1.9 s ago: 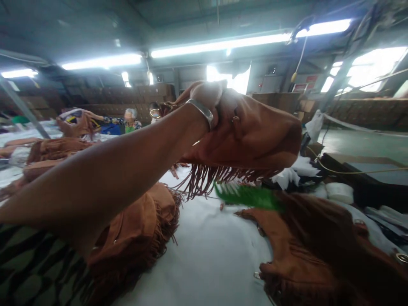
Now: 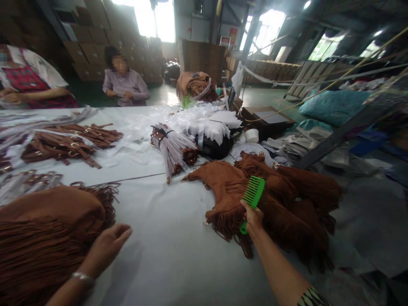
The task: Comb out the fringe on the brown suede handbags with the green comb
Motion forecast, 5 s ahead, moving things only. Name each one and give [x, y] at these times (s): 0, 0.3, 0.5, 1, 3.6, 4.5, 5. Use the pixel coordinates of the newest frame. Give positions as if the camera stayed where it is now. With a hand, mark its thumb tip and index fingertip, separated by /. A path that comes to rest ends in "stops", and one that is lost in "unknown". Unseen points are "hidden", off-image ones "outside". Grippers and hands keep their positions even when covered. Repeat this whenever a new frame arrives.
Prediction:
green plastic comb: [251, 200] [252, 238] [254, 245] [259, 260] [223, 244] [183, 266] [207, 222]
brown suede fringed handbag: [228, 189] [223, 207] [216, 234] [197, 188] [39, 299] [78, 293] [107, 289]
left hand: [136, 227]/[133, 231] [190, 208]/[189, 214] [201, 204]/[203, 211] [195, 176]/[192, 178] [99, 246]/[83, 244] unknown
right hand: [244, 197]/[246, 204] [239, 237]/[243, 246] unknown

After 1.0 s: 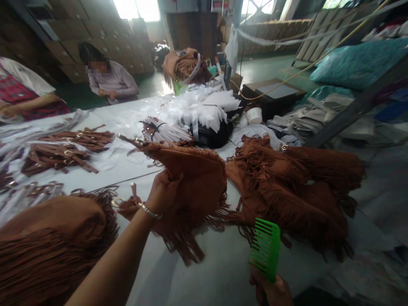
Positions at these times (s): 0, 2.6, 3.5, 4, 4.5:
green plastic comb: [265, 259] [223, 245] [180, 271] [208, 218] [232, 225]
brown suede fringed handbag: [188, 187] outside outside outside [139, 282]
left hand: [182, 175]/[182, 177] [81, 264]/[67, 263] unknown
right hand: [250, 261]/[252, 279] [221, 245]/[222, 252] [191, 281]/[192, 288] [213, 224]/[213, 224] [231, 224]/[230, 231]

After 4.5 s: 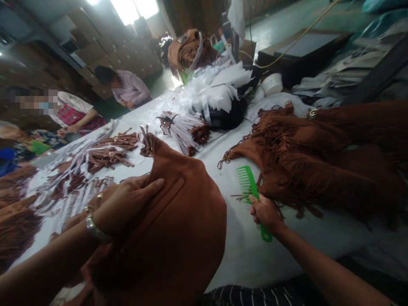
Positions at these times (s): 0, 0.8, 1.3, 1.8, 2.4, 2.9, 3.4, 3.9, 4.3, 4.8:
green plastic comb: [252, 197] [198, 207] [190, 194] [186, 194] [205, 202] [225, 160] [237, 203] [266, 202] [229, 264] [215, 218]
brown suede fringed handbag: [172, 229] [193, 254] [195, 236] [196, 237] [195, 244] [193, 250] [192, 260] [191, 261] [186, 261] [187, 246]
left hand: [168, 181]/[164, 190] [177, 228]/[172, 221] [186, 207]/[178, 200] [186, 206]/[179, 199] [187, 207]/[180, 200] [187, 208]/[180, 201] [186, 209]/[180, 202] [186, 209]/[180, 202] [187, 208]/[182, 202] [177, 199]/[165, 205]
right hand: [251, 195]/[251, 202] [203, 213]/[200, 205] [195, 198]/[193, 192] [193, 197]/[190, 192] [214, 202]/[209, 195] [227, 172]/[228, 166] [242, 212]/[242, 203] [275, 209]/[269, 201] [218, 284]/[229, 263] [219, 245]/[216, 221]

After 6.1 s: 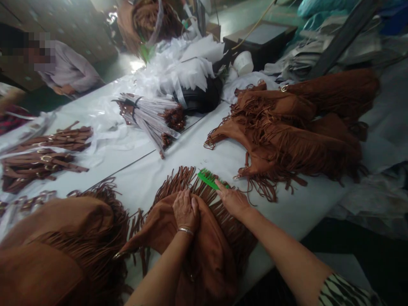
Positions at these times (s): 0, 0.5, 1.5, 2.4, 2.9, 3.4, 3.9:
green plastic comb: [214, 184] [214, 147] [183, 185] [230, 200] [258, 193] [259, 229] [288, 222]
right hand: [218, 191]/[217, 179] [216, 152]/[217, 146] [195, 180]/[190, 174] [237, 215]/[233, 202] [265, 204]/[259, 191] [275, 247]/[264, 227] [292, 241]/[283, 224]

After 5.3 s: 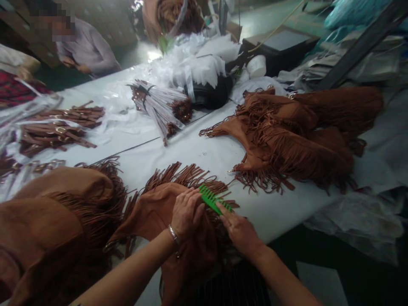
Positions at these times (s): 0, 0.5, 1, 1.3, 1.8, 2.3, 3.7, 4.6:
green plastic comb: [215, 203] [246, 182] [228, 242] [214, 229] [244, 142] [211, 209] [244, 233] hidden
brown suede fringed handbag: [182, 229] [179, 228] [180, 227] [176, 227] [173, 181] [175, 227] stops
left hand: [204, 208]/[205, 196] [195, 212]/[194, 197] [162, 193]/[151, 185] [154, 196]/[147, 196] [117, 171]/[136, 156] [128, 242]/[127, 235] [194, 200]/[189, 188] [188, 202]/[183, 191]
right hand: [223, 217]/[218, 203] [249, 189]/[246, 180] [228, 261]/[229, 244] [200, 249]/[211, 234] [229, 172]/[236, 154] [213, 221]/[218, 206] [263, 249]/[254, 231] unknown

